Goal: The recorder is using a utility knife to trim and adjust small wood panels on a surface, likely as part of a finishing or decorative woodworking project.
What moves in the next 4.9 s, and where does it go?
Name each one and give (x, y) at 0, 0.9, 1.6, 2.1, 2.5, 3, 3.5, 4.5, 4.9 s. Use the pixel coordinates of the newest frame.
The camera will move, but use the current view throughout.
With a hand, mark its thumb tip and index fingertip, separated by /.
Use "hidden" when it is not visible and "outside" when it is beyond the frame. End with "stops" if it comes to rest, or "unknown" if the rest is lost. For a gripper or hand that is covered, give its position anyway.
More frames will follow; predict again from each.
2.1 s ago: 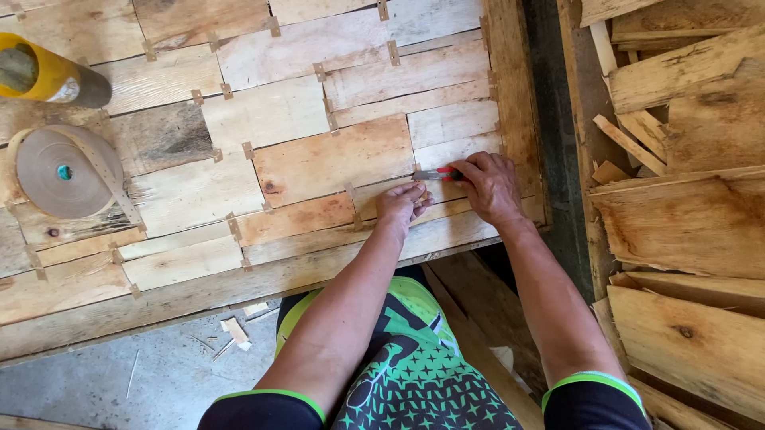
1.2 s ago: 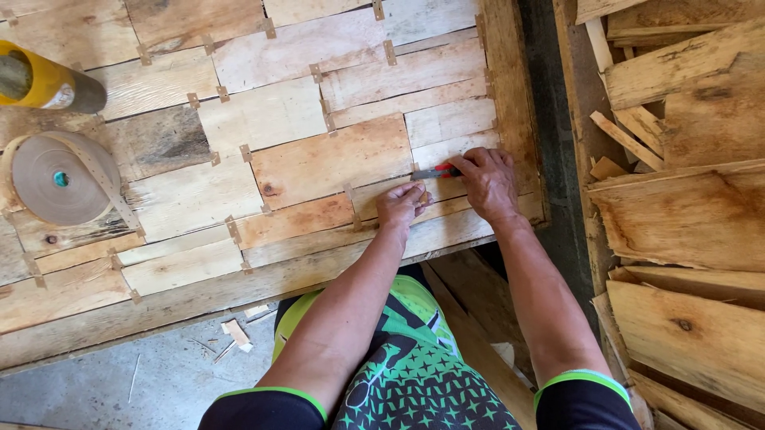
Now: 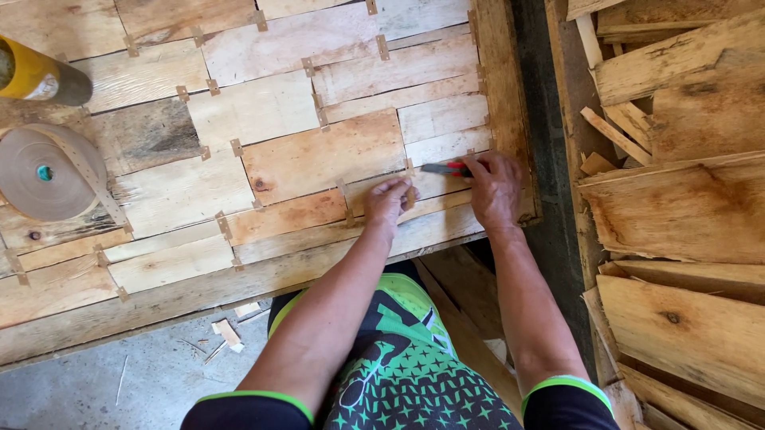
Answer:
red utility knife: (461, 168) (483, 187) (483, 187) (483, 187) (483, 187) (483, 187) (483, 187) (462, 171) (431, 151)
short strip of brown paper tape: (410, 191) (369, 172) (407, 167) (400, 163) (398, 162) (396, 156) (397, 155) (402, 159) (403, 164)
left hand: (407, 183)/(409, 182) (371, 165)/(372, 170) (409, 175)/(408, 169) (403, 157)/(405, 162) (398, 163)/(402, 168) (397, 163)/(400, 169) (399, 162)/(401, 169) (399, 162)/(403, 163) (399, 163)/(403, 162)
right hand: (466, 176)/(465, 159) (419, 193)/(431, 192) (411, 166)/(413, 160) (399, 148)/(403, 146) (392, 148)/(398, 141) (398, 137)/(401, 122) (397, 147)/(400, 125) (462, 185)/(465, 166) (435, 160)/(430, 143)

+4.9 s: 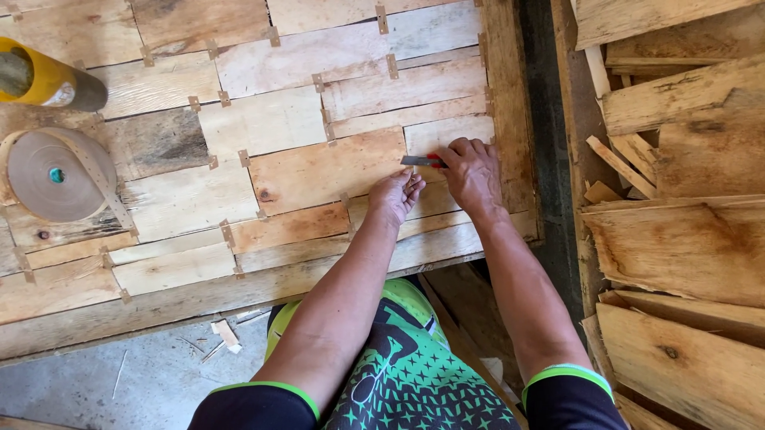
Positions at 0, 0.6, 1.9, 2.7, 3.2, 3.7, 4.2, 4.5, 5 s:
red utility knife: (440, 161) (443, 164) (479, 187) hidden hidden hidden (476, 187) (476, 187) (428, 155)
short strip of brown paper tape: (411, 171) (411, 171) (360, 153) (395, 146) (409, 153) (427, 157) hidden hidden hidden
left hand: (407, 170)/(411, 169) (408, 169)/(412, 169) (357, 153)/(359, 154) (389, 155)/(390, 149) (412, 159)/(414, 157) (427, 164)/(425, 175) (372, 168)/(381, 173) (380, 172)/(385, 169) (375, 182)/(374, 179)
right hand: (443, 169)/(439, 152) (444, 172)/(441, 157) (450, 180)/(468, 166) (407, 149)/(405, 140) (415, 149)/(417, 148) (435, 152)/(436, 147) (471, 205)/(482, 182) (474, 200)/(482, 184) (433, 167)/(435, 140)

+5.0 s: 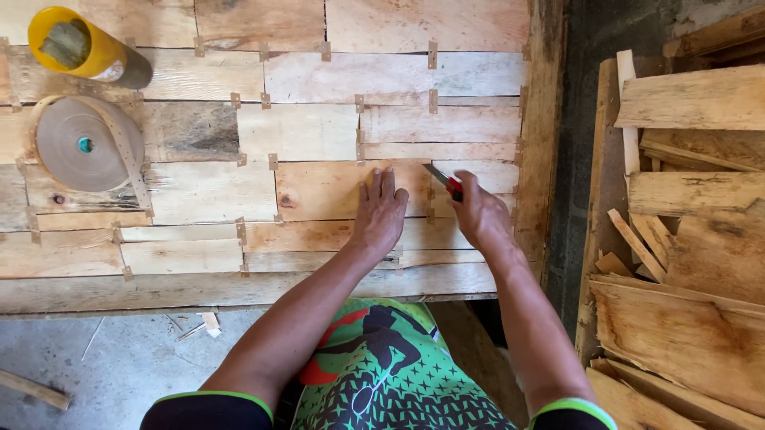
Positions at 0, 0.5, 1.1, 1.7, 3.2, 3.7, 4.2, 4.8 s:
red utility knife: (454, 188) (417, 169) (406, 168) (408, 167) (458, 169) (467, 165) (454, 163) (387, 129)
left hand: (396, 202)/(396, 199) (387, 206)/(391, 183) (388, 200)/(390, 187) (385, 200)/(386, 188) (385, 202)/(384, 194) (384, 201)/(383, 197) (383, 205)/(383, 195) (375, 206)/(381, 190)
right hand: (456, 198)/(462, 173) (420, 174)/(401, 152) (415, 180)/(406, 160) (417, 176)/(406, 160) (474, 177)/(456, 160) (476, 166)/(455, 158) (433, 186)/(457, 162) (379, 137)/(391, 142)

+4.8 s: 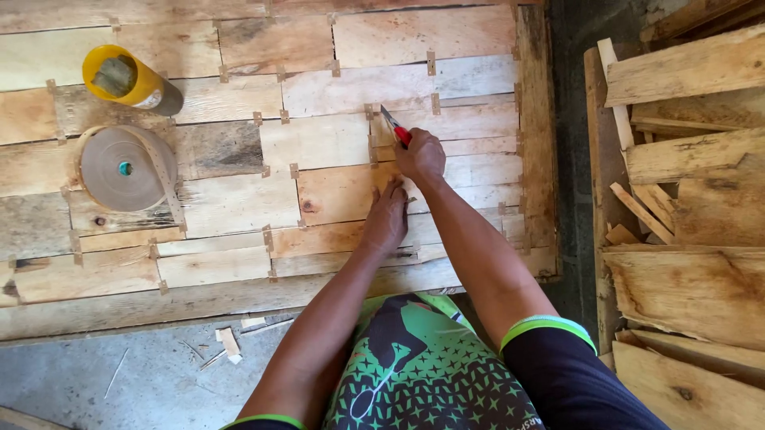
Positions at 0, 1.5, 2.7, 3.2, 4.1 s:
red utility knife: (403, 135) (503, 230) hidden hidden hidden
short strip of brown paper tape: hidden (419, 198) (454, 171) (452, 162) (448, 161)
left hand: (397, 208)/(402, 192) (427, 201)/(425, 201) (455, 175)/(457, 176) (451, 165)/(447, 165) (445, 167)/(445, 171)
right hand: (396, 143)/(407, 148) (487, 233)/(516, 214) (461, 163)/(462, 158) (458, 148)/(457, 148) (448, 149)/(452, 146)

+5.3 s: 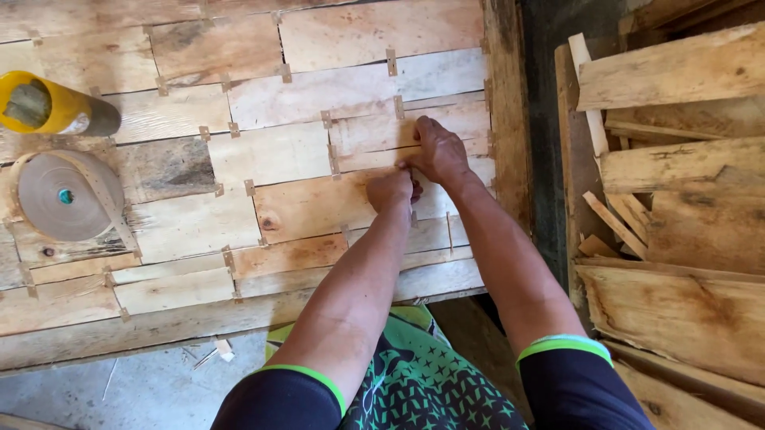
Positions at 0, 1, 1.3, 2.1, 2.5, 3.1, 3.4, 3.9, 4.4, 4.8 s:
red utility knife: hidden (480, 214) (477, 199) (438, 168) (435, 169) (438, 172) (351, 221) (339, 229) stops
short strip of brown paper tape: (405, 167) (406, 164) (405, 164) (404, 167) (402, 168) (393, 169) (279, 160) (237, 233) (202, 244) (185, 249)
left hand: (406, 163)/(408, 176) (405, 168)/(407, 170) (403, 168)/(407, 169) (400, 168)/(404, 169) (399, 167)/(403, 168) (388, 164)/(390, 166) (280, 163)/(280, 166) (233, 238)/(234, 238) (198, 248)/(199, 247) (183, 253)/(183, 252)
right hand: (398, 164)/(420, 134) (469, 230)/(492, 221) (474, 215)/(478, 195) (445, 183)/(444, 156) (441, 184)/(440, 159) (440, 181)/(443, 163) (362, 229)/(356, 203) (351, 191)/(390, 156) (406, 204)/(416, 194) (442, 228)/(445, 229)

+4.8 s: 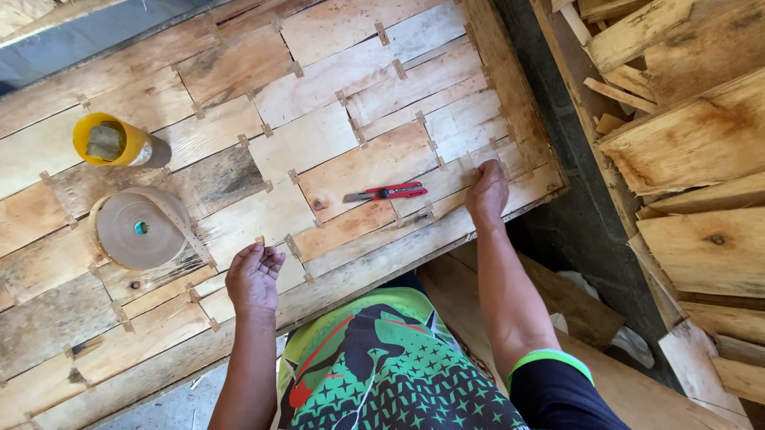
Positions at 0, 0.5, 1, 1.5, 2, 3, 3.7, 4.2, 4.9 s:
red utility knife: (387, 192) (387, 192) (387, 192) (387, 195) (399, 186) (414, 119) (411, 113) (405, 114) (390, 110)
short strip of brown paper tape: (259, 242) (221, 244) (203, 288) (209, 286) (227, 275) (323, 211) (321, 212) (330, 211) (316, 223)
left hand: (258, 247)/(258, 246) (224, 251)/(219, 248) (207, 295)/(204, 293) (211, 291)/(208, 288) (242, 280)/(225, 275) (355, 229)/(318, 208) (356, 233)/(319, 213) (359, 227)/(326, 207) (343, 238)/(311, 222)
right hand: (478, 170)/(481, 171) (339, 239)/(338, 234) (439, 281)/(429, 268) (397, 212)/(397, 186) (405, 200)/(405, 185) (431, 123)/(409, 114) (427, 111)/(410, 109) (416, 119)/(410, 112) (375, 121)/(393, 117)

